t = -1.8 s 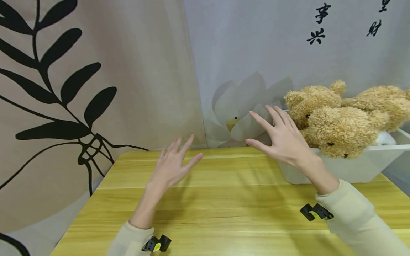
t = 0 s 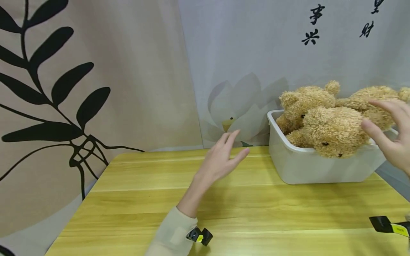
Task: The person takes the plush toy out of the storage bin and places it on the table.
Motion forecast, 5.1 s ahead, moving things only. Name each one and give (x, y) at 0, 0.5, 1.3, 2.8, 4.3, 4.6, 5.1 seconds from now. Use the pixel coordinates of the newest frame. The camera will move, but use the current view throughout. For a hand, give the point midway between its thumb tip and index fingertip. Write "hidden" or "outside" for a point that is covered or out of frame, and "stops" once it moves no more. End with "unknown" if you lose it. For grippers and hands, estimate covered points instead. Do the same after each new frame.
white plastic storage bin: (333, 154) (333, 154) (335, 153) (293, 154) (278, 154) stops
tan teddy bear: (330, 132) (330, 132) (330, 132) (292, 131) (278, 124) (270, 112) (253, 98)
left hand: (240, 139) (257, 134) (284, 129) (290, 130) (266, 121) (254, 108) (227, 88)
right hand: (363, 108) (375, 124) (363, 147) (314, 149) (301, 152) (297, 149) (298, 149)

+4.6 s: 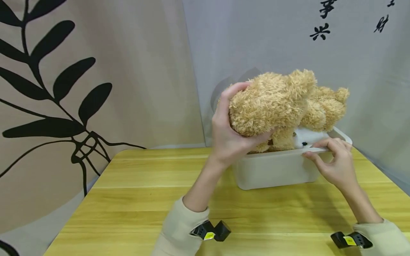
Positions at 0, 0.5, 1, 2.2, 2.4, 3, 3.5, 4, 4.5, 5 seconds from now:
tan teddy bear: (270, 112) (249, 95) (219, 81) (183, 126) (183, 131) (187, 143) stops
left hand: (256, 107) (227, 85) (188, 68) (168, 100) (169, 104) (182, 124) (180, 125) (176, 118) (172, 116) (173, 109)

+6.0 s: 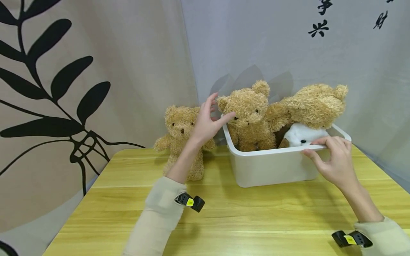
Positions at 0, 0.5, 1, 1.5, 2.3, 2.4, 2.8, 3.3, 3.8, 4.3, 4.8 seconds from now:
tan teddy bear: (249, 122) (249, 122) (254, 124) (257, 125) (259, 123) (259, 121) (257, 112) (241, 97) (217, 92) (172, 93) (153, 108)
left hand: (222, 103) (234, 103) (245, 116) (250, 117) (248, 118) (247, 116) (241, 108) (219, 98) (191, 94) (149, 98) (127, 102)

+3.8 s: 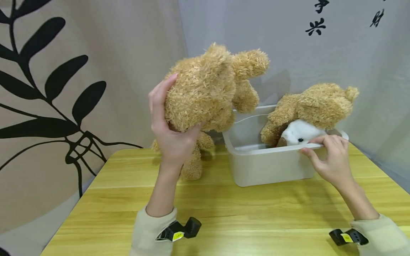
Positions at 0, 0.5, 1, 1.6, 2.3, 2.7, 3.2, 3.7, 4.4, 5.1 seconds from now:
tan teddy bear: (214, 91) (168, 93) (149, 108) (117, 110) (115, 132) (118, 143) (116, 144) (124, 149) (128, 149) (132, 146)
left hand: (187, 93) (145, 98) (122, 102) (76, 105) (91, 117) (93, 124) (89, 127) (106, 131) (112, 129) (119, 121)

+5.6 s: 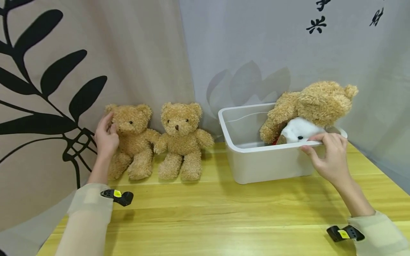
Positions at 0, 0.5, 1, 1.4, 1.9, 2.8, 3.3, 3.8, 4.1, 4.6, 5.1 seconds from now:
left hand: (110, 117) (107, 119) (112, 118) (126, 113) (151, 113) (208, 120) (242, 123) (269, 117) (281, 114) (301, 105) (310, 100)

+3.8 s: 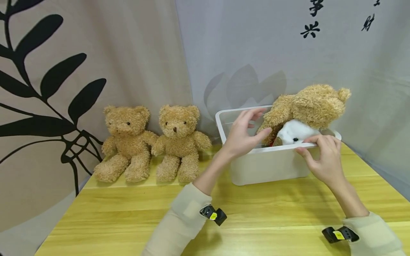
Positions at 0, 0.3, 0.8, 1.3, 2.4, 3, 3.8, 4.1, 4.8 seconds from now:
tan teddy bear: (304, 110) (304, 110) (304, 110) (304, 110) (294, 109) (295, 110) (290, 114) (293, 109) (285, 95)
left hand: (265, 119) (276, 116) (296, 108) (304, 102) (289, 106) (290, 107) (287, 115) (286, 112) (265, 108)

